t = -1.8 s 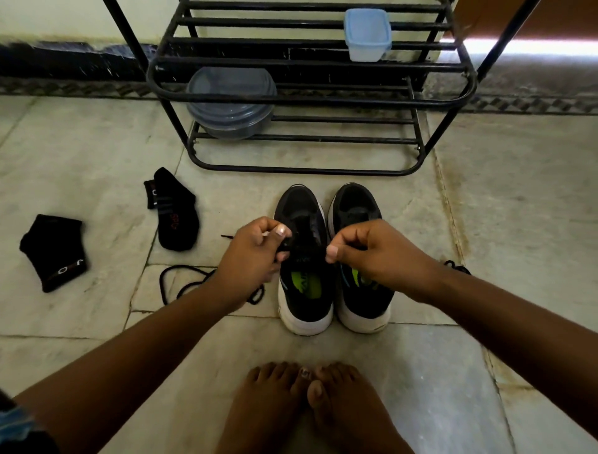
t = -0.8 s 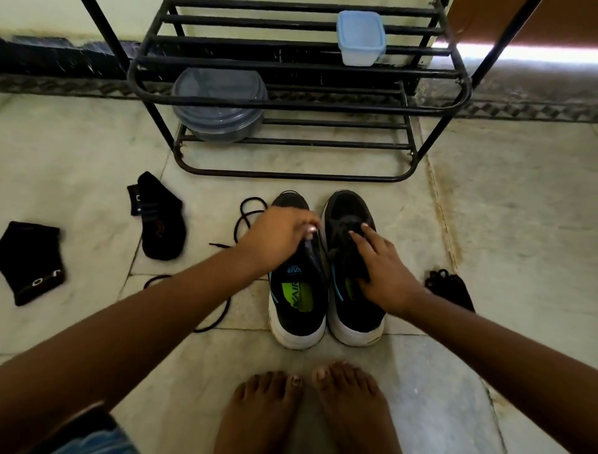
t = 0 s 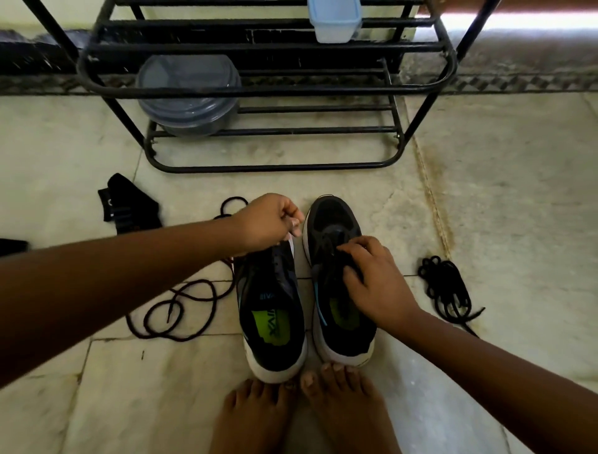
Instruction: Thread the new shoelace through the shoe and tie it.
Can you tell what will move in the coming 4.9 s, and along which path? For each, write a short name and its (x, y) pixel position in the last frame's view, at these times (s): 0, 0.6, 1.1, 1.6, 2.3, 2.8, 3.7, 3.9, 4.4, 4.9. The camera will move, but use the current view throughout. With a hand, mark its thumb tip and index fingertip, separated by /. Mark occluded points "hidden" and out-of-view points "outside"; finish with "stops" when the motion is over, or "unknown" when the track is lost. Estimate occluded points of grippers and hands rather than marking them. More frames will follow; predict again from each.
long black shoelace: (201, 295) (220, 230) stops
left hand: (293, 217)/(301, 223) (320, 234)/(313, 231) (326, 226)/(312, 218) (316, 210)/(304, 210) (310, 228)/(312, 226) (312, 224)/(309, 231) (315, 229)/(314, 232) (313, 229)/(313, 231) (308, 231)/(311, 230) (294, 225)/(306, 228)
right hand: (343, 265)/(337, 245) (326, 254)/(331, 262) (326, 229)/(321, 228) (315, 238)/(313, 227) (336, 229)/(333, 230) (333, 242)/(325, 235) (332, 238)/(325, 232) (326, 233)/(322, 229) (324, 229)/(319, 231) (323, 232)/(320, 226)

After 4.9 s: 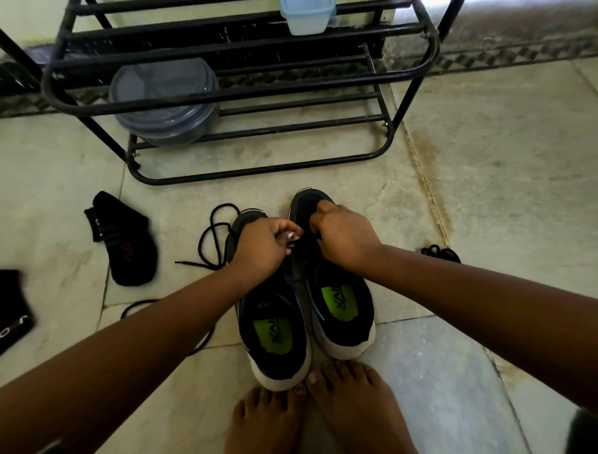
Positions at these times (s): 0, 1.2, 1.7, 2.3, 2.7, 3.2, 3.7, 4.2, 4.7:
left hand: (287, 228)/(300, 229) (293, 231)/(303, 234) (314, 230)/(299, 241) (294, 238)/(290, 247) (297, 240)/(293, 250) (307, 241)/(309, 237) (305, 218)/(307, 206) (326, 233)/(327, 232) (326, 240)/(327, 243)
right hand: (317, 232)/(313, 226) (325, 281)/(313, 259) (327, 296)/(314, 260) (308, 237)/(304, 226) (310, 240)/(308, 231) (318, 234)/(322, 239) (320, 267)/(332, 227) (338, 238)/(329, 235) (339, 241)/(334, 239)

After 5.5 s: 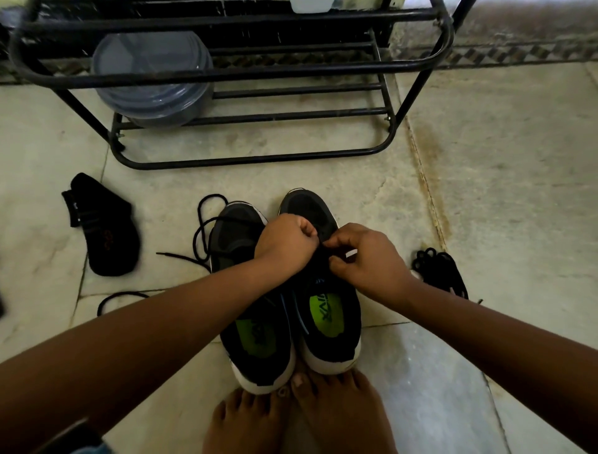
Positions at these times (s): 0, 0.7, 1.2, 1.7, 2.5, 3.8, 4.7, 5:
black sneaker with green insole: (321, 283) (322, 284) (321, 283) (320, 284) (326, 301) stops
long black shoelace: (205, 232) (206, 232) (206, 231) (203, 232) (341, 192) hidden hidden hidden
left hand: (316, 233)/(319, 239) (315, 237)/(318, 237) (320, 236)/(311, 224) (316, 234)/(314, 222) (280, 136)/(302, 139) unknown
right hand: (330, 259)/(322, 245) (332, 273)/(317, 253) (316, 267)/(316, 258) (328, 229)/(322, 231) (349, 126)/(348, 138) unknown

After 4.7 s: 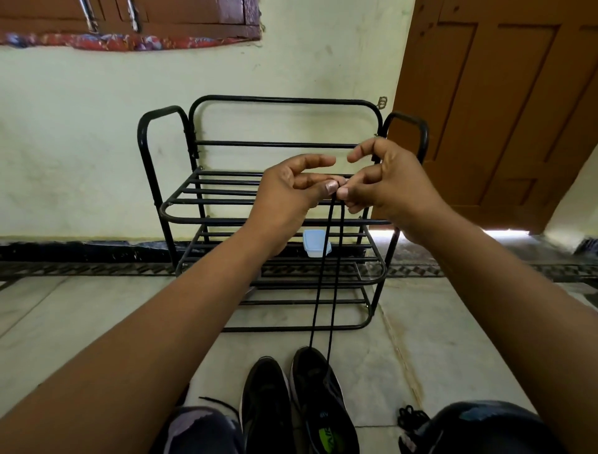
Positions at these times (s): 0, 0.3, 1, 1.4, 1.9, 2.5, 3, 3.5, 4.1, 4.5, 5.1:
long black shoelace: (329, 267) (325, 268) (333, 267) (330, 267) (329, 267) (304, 281) (333, 363) (328, 356) (331, 336) (329, 345) (328, 345)
left hand: (333, 183)/(333, 164) (330, 176)/(327, 167) (343, 205)/(337, 202) (330, 192)/(332, 187) (335, 187)/(340, 185) (299, 187)/(304, 194) (299, 347)/(293, 336) (288, 346)/(294, 349) (303, 372)/(303, 371) (308, 382)/(306, 379) (308, 382)/(308, 383)
right hand: (336, 190)/(347, 161) (326, 194)/(329, 187) (338, 179)/(337, 183) (339, 176)/(336, 179) (336, 179)/(333, 179) (363, 190)/(360, 192) (335, 345)/(325, 346) (334, 351)/(338, 357) (341, 333)/(335, 333) (332, 350)/(332, 355) (337, 354)/(333, 357)

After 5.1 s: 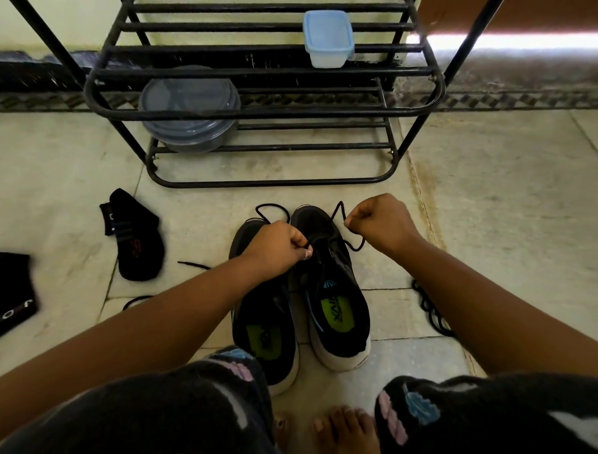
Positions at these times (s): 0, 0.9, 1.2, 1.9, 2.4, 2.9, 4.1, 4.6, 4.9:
black sneaker with green insole: (332, 288) (332, 288) (332, 288) (330, 307) (333, 305) (337, 299) (336, 307) (338, 292) (338, 292)
long black shoelace: (339, 208) (349, 216) (351, 217) (325, 243) (372, 264) (368, 196) (287, 207) (349, 210) (344, 227)
left hand: (309, 252)/(309, 252) (328, 264)/(316, 251) (329, 269)/(315, 251) (318, 268)/(312, 259) (325, 267)/(312, 261) (328, 266)/(310, 255) (309, 251)/(316, 245) (365, 206)/(373, 200) (351, 185)/(364, 188)
right hand: (351, 220)/(345, 224) (326, 255)/(319, 257) (323, 260)/(317, 251) (335, 244)/(331, 247) (383, 234)/(398, 244) (407, 128)/(396, 160) (316, 297)/(342, 302) (356, 247)/(345, 204) (353, 224)/(346, 213)

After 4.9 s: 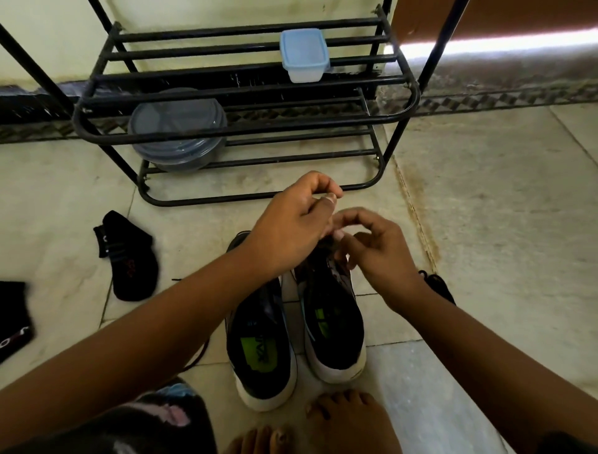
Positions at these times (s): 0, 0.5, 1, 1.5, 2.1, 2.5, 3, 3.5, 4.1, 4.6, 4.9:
long black shoelace: (328, 234) (342, 198) (304, 214) (342, 232) (309, 213) (297, 210) (338, 210) (334, 211) (342, 215) (338, 216) (333, 221)
left hand: (331, 192)/(343, 194) (315, 180)/(336, 184) (263, 183)/(271, 167) (318, 211)/(336, 220) (260, 185)/(270, 181) (262, 192)/(269, 183) (334, 248)/(337, 244) (333, 252)/(336, 250) (329, 247)/(332, 253) (326, 258)/(325, 259) (325, 260)/(327, 257)
right hand: (338, 230)/(330, 219) (357, 212)/(348, 218) (384, 274)/(373, 285) (347, 253)/(348, 216) (374, 252)/(363, 255) (357, 264)/(358, 287) (352, 218)/(341, 225) (345, 221)/(333, 229) (338, 252)/(337, 254) (344, 241)/(349, 252) (339, 247)/(341, 253)

